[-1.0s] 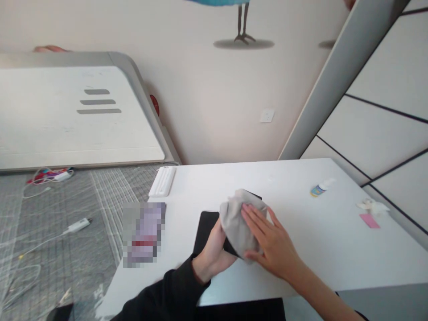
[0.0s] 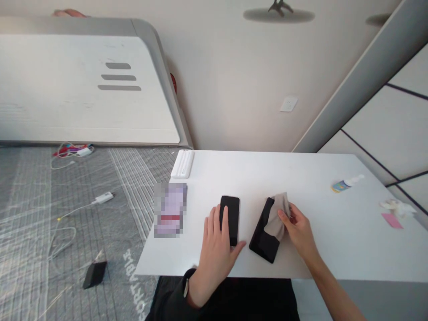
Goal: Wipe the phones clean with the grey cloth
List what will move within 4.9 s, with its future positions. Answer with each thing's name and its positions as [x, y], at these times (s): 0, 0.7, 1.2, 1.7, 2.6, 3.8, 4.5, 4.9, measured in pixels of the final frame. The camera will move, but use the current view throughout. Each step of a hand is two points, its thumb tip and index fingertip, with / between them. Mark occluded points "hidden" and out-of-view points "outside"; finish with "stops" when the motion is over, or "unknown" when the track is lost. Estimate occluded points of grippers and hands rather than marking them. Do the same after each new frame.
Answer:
grey cloth: [278, 215] [246, 203] [316, 195] stops
lilac-backed phone: [229, 220] [217, 225] [268, 228] [260, 201] [254, 209] [247, 195] [250, 197] [252, 197]
left hand: [239, 235]/[226, 206] [215, 239]/[209, 205] [257, 245]/[275, 214] [246, 203]/[262, 179] [234, 202]/[255, 190] [236, 193]/[249, 174] [238, 196]/[248, 179] [246, 203]/[250, 179]
right hand: [278, 208]/[277, 205] [255, 198]/[251, 193] [322, 204]/[334, 192] [281, 187]/[272, 186] [275, 202]/[265, 197] [272, 198]/[263, 191] [274, 197]/[266, 193] [276, 198]/[268, 194]

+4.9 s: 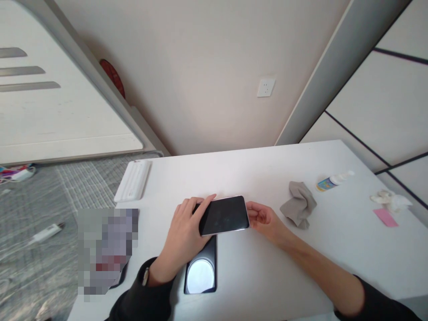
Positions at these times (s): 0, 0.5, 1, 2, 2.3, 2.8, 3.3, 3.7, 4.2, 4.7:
grey cloth: [298, 204] [298, 204] [298, 204] [298, 204] [298, 204] [298, 204] [304, 205] [237, 269] [240, 249] [234, 251]
lilac-backed phone: [223, 216] [218, 218] [221, 220] [161, 213] [233, 242] [248, 247] [250, 246] [266, 245] [221, 262] [256, 241]
clear phone case: [225, 218] [235, 227] [243, 222] [226, 210] [244, 195] stops
left hand: [214, 226]/[216, 196] [223, 237]/[219, 203] [226, 245]/[222, 201] [175, 239]/[167, 192] [235, 260]/[232, 221] [250, 260]/[247, 234] [254, 268]/[242, 227] [211, 269]/[221, 234] [215, 270]/[217, 232] [228, 272]/[217, 233]
right hand: [245, 224]/[239, 214] [251, 227]/[240, 216] [255, 230]/[244, 218] [252, 209]/[250, 203] [271, 198]/[269, 187] [313, 201]/[315, 199] [296, 208]/[297, 202] [242, 293]/[234, 267] [231, 291]/[232, 246] [232, 308]/[237, 249]

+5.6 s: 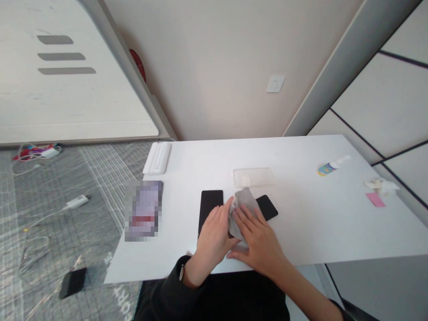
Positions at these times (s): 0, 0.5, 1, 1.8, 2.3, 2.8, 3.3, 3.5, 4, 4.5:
grey cloth: [244, 212] [253, 214] [243, 221] [265, 218] [242, 222] [267, 217] [244, 217] stops
lilac-backed phone: [263, 210] [237, 227] [261, 211] [241, 221] [261, 210] [243, 220] [264, 206] [267, 205] [267, 199] [266, 206]
left hand: [232, 232]/[233, 199] [237, 233]/[232, 200] [237, 234]/[232, 200] [241, 237]/[233, 198] [239, 238]/[233, 199] [241, 238]/[235, 201] [239, 233]/[234, 201] [239, 232]/[234, 201] [238, 234]/[234, 201] [241, 235]/[236, 200]
right hand: [230, 250]/[236, 210] [243, 249]/[245, 213] [244, 260]/[245, 217] [257, 234]/[249, 218] [248, 251]/[241, 225] [259, 242]/[256, 215] [242, 253]/[242, 213] [240, 250]/[243, 211] [246, 247]/[244, 215] [248, 250]/[246, 213]

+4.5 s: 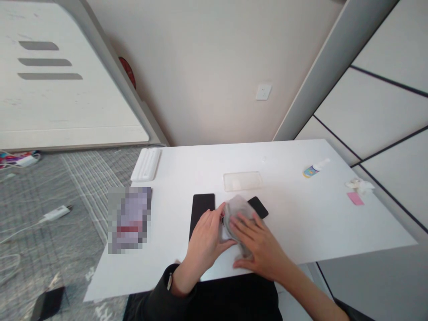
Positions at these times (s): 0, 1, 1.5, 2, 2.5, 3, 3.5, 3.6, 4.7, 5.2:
grey cloth: [238, 220] [239, 230] [251, 209] [253, 210] [237, 234] [234, 237] [246, 219] [229, 230] [221, 232] [249, 225]
lilac-backed phone: [256, 209] [253, 208] [233, 224] [232, 222] [256, 219] [256, 212] [238, 227] [249, 211] [253, 213] [228, 240]
left hand: [233, 240]/[226, 204] [231, 238]/[227, 204] [233, 238]/[227, 207] [232, 233]/[230, 212] [224, 237]/[235, 233] [229, 241]/[237, 239] [228, 239]/[237, 237] [228, 239]/[235, 234] [226, 239]/[228, 238] [221, 252]/[224, 244]
right hand: [239, 255]/[237, 217] [240, 262]/[238, 222] [244, 233]/[252, 201] [245, 232]/[254, 204] [232, 258]/[235, 225] [234, 255]/[234, 223] [254, 235]/[243, 211] [247, 239]/[231, 218] [234, 255]/[232, 217] [242, 288]/[249, 214]

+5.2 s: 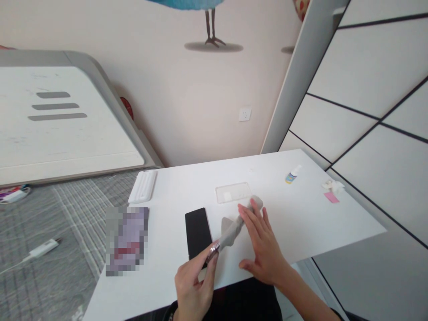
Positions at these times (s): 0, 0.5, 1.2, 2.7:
grey cloth: [235, 226] [220, 251] [235, 237] [230, 244]
left hand: [214, 256]/[218, 249] [210, 261]/[213, 263] [210, 263]/[217, 249] [226, 243]/[232, 250]
right hand: [232, 281]/[235, 217] [227, 295]/[229, 226] [233, 291]/[238, 225] [228, 261]/[220, 234]

